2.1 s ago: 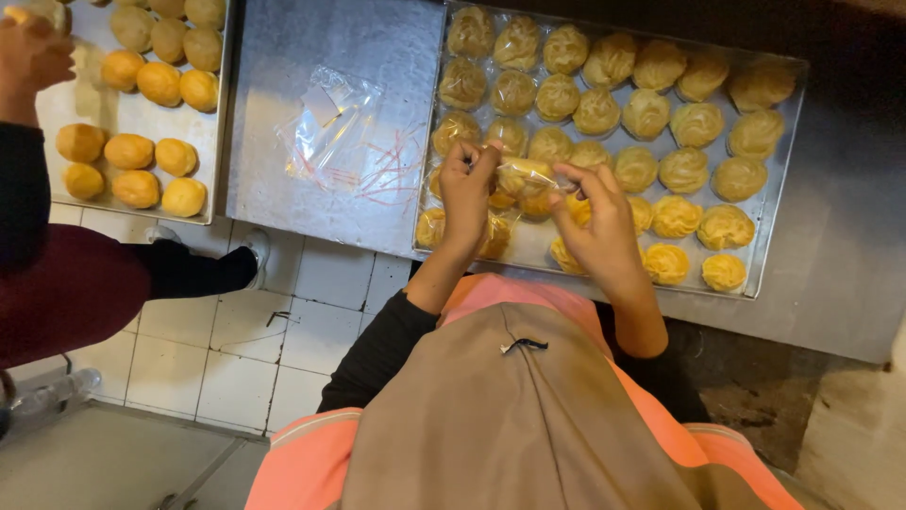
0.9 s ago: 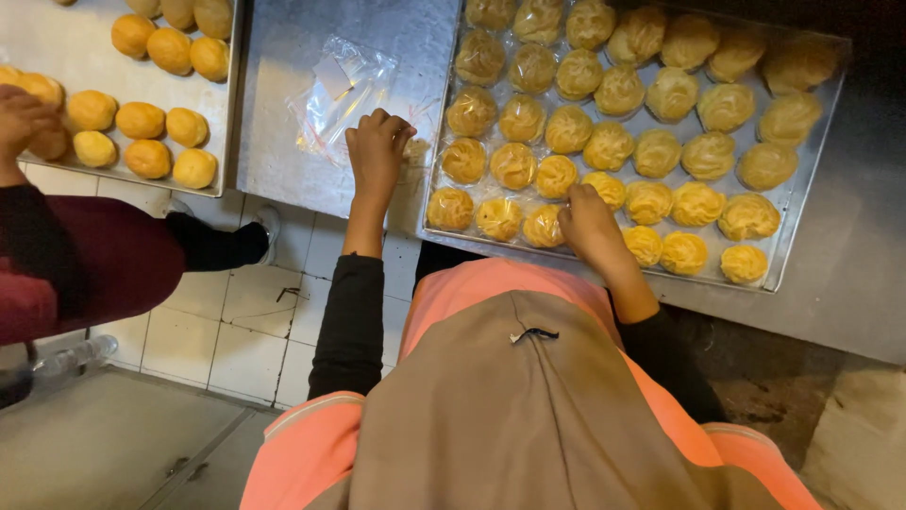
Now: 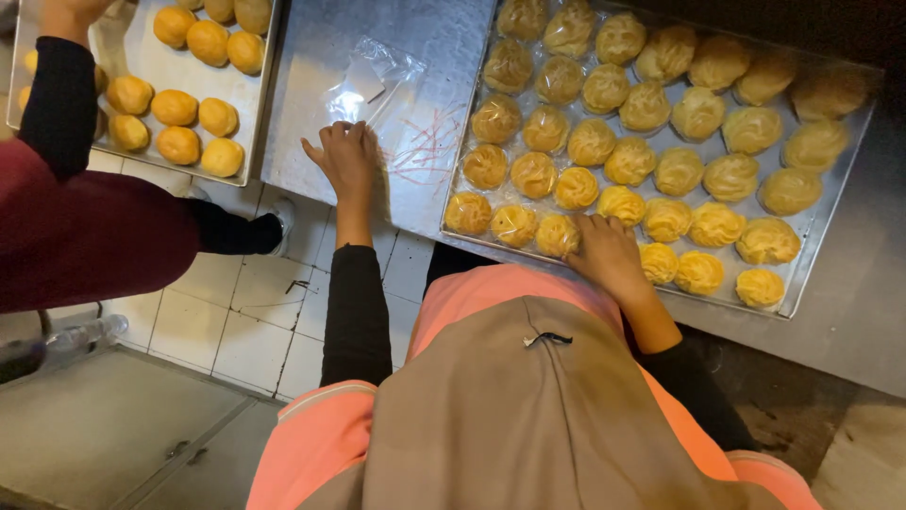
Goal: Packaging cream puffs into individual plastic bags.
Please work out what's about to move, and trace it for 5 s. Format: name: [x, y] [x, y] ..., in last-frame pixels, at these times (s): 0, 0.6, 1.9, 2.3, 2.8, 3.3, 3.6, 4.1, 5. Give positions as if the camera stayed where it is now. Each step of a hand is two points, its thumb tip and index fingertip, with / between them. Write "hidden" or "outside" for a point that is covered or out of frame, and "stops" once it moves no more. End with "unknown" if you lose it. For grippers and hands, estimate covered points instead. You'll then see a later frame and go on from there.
golden cream puff: [576, 187] [576, 187] [576, 187] [576, 187] [576, 187] [576, 187] [576, 187] [578, 193] [559, 170]
clear plastic bag: [371, 102] [362, 99] [539, 162] [540, 164] [551, 154] [491, 156] [454, 155] [473, 158] [525, 153]
left hand: [366, 130]/[367, 131] [335, 96]/[334, 97] [531, 182]/[525, 141] [542, 156]/[550, 137] [609, 238]/[620, 188] [452, 131]/[448, 96] [416, 127]/[420, 97] [449, 133]/[453, 102] [522, 179]/[485, 103]
right hand: [570, 258]/[575, 219] [574, 243]/[589, 205] [538, 204]/[543, 185] [541, 201]/[547, 190] [542, 207]/[539, 158] [514, 233]/[513, 197] [569, 192]/[598, 192] [555, 210]/[590, 179] [563, 197]/[580, 168]

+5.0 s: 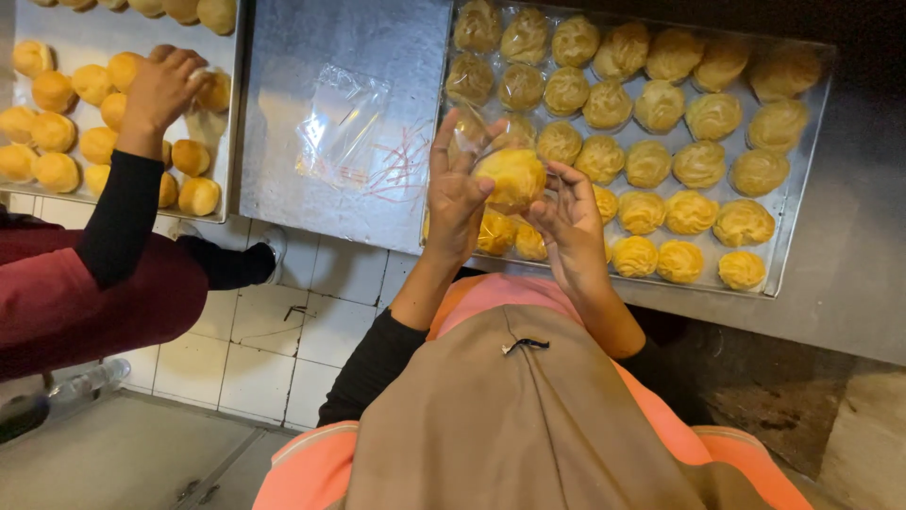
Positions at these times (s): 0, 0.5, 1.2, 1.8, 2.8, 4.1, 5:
golden cream puff: [510, 178] [478, 156] [527, 196] [552, 216] [548, 157] [517, 178] [567, 189]
clear plastic bag: [493, 159] [481, 157] [524, 196] [549, 210] [548, 154] [517, 178] [567, 189]
left hand: [491, 184]/[448, 113] [456, 153]/[484, 133] [531, 204]/[553, 151] [549, 207]/[541, 206] [303, 99]/[311, 102] [493, 152]/[478, 163] [384, 119]/[385, 123]
right hand: [534, 199]/[550, 168] [543, 216]/[524, 192] [532, 210]/[538, 218] [554, 197]/[551, 192] [592, 162]/[593, 159] [540, 202]/[543, 166] [596, 178]/[592, 167]

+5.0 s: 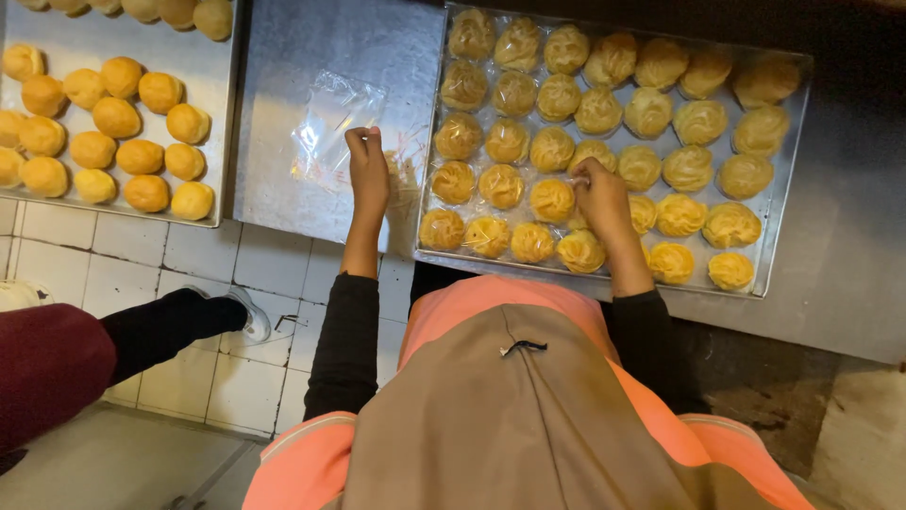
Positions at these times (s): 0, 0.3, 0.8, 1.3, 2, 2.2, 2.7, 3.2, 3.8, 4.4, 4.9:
clear plastic bag: hidden hidden hidden [327, 128] [459, 194] [472, 190] [498, 190] [498, 202] [476, 181] [414, 175] [432, 174]
left hand: [371, 131]/[371, 134] [384, 169]/[389, 122] [382, 163]/[382, 119] [329, 159]/[327, 157] [452, 193]/[455, 159] [466, 212]/[459, 166] [488, 198]/[479, 167] [500, 194]/[506, 171] [427, 167]/[426, 138] [367, 160]/[374, 130] [387, 161]/[387, 125]
right hand: [580, 188]/[576, 178] [557, 195]/[563, 180] [544, 218]/[541, 180] [543, 222]/[541, 180] [464, 214]/[472, 193] [505, 174]/[499, 186] [502, 213]/[505, 203] [499, 242]/[499, 213] [477, 230]/[485, 217] [532, 155]/[554, 139] [535, 187]/[557, 152]

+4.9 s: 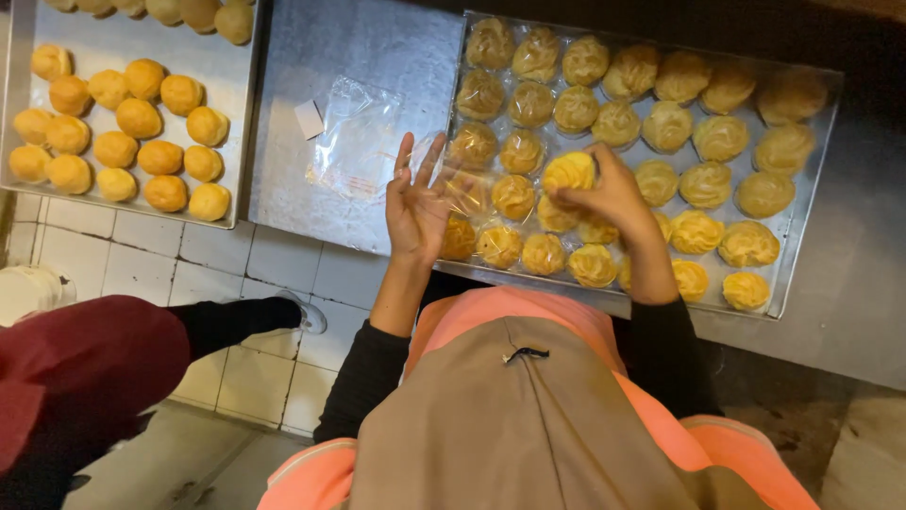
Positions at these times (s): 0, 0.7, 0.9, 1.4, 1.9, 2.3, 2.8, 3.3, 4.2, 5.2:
golden cream puff: [569, 174] [511, 202] [501, 192] [472, 177] [528, 218] [543, 259] [571, 246] [561, 219] [566, 217] [511, 204]
clear plastic bag: [450, 184] [492, 184] [494, 180] [484, 200] [532, 226] [547, 274] [576, 250] [564, 233] [568, 221] [511, 204]
left hand: [405, 171]/[407, 134] [456, 187]/[443, 128] [495, 194]/[457, 139] [482, 176]/[505, 173] [470, 193]/[423, 142] [549, 231]/[557, 225] [573, 227]/[574, 218] [398, 142]/[401, 140] [541, 182]/[535, 180] [482, 177]/[460, 168]
right hand: [554, 197]/[578, 162] [538, 217]/[544, 189] [541, 211]/[542, 205] [536, 241]/[514, 196] [559, 208]/[552, 212] [557, 225]/[558, 229] [576, 214]/[580, 215] [607, 202]/[606, 200] [598, 201]/[599, 200] [533, 212]/[528, 194]

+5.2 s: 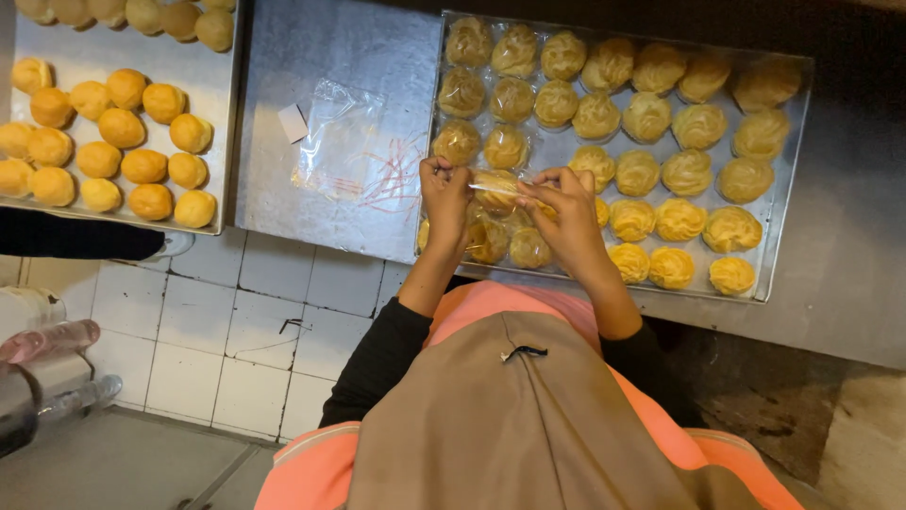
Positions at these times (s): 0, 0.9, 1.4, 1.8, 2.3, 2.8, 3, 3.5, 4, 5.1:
golden cream puff: [495, 191] [549, 155] stops
clear plastic bag: [495, 190] [549, 155] stops
clear plastic bag: hidden hidden [339, 128] [340, 134] [307, 142] [457, 185] [470, 174] [485, 183] [486, 185] [395, 191]
left hand: [468, 172]/[446, 164] [396, 181]/[394, 171] [366, 162]/[363, 156] [330, 159]/[327, 152] [287, 126]/[281, 149] [452, 201]/[446, 191] [456, 198]/[443, 172] [489, 189]/[491, 182] [468, 189]/[406, 146] [346, 169]/[361, 150]
right hand: [519, 203]/[513, 186] [567, 143]/[571, 137] [562, 165]/[571, 131] [562, 175]/[572, 134] [559, 165]/[568, 134] [479, 210]/[482, 195] [472, 190]/[500, 143] [496, 229]/[496, 207] [486, 222]/[493, 156] [541, 120]/[572, 93]

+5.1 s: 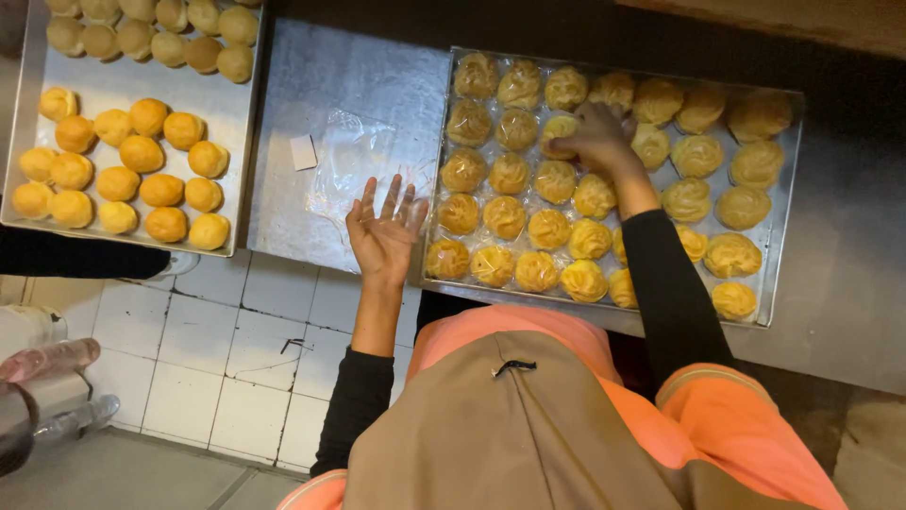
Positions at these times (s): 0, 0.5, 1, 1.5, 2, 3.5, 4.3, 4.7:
golden cream puff: [561, 135] [505, 234] [503, 213] [473, 203] [516, 256] [579, 239] [545, 241] [543, 239]
clear plastic bag: [403, 220] [470, 220] [484, 199] [483, 207] [515, 252] [576, 235] [543, 234] [541, 233]
left hand: [356, 199]/[371, 180] [414, 200]/[419, 167] [495, 204]/[466, 178] [461, 200]/[490, 197] [502, 271]/[503, 215] [412, 183]/[402, 176] [508, 210]/[497, 219] [502, 214]/[498, 214]
right hand: [544, 149]/[573, 123] [534, 217]/[514, 210] [533, 221]/[538, 214] [492, 262]/[504, 221] [533, 264]/[533, 276] [607, 238]/[613, 236] [586, 221]/[575, 225] [584, 235]/[579, 231]

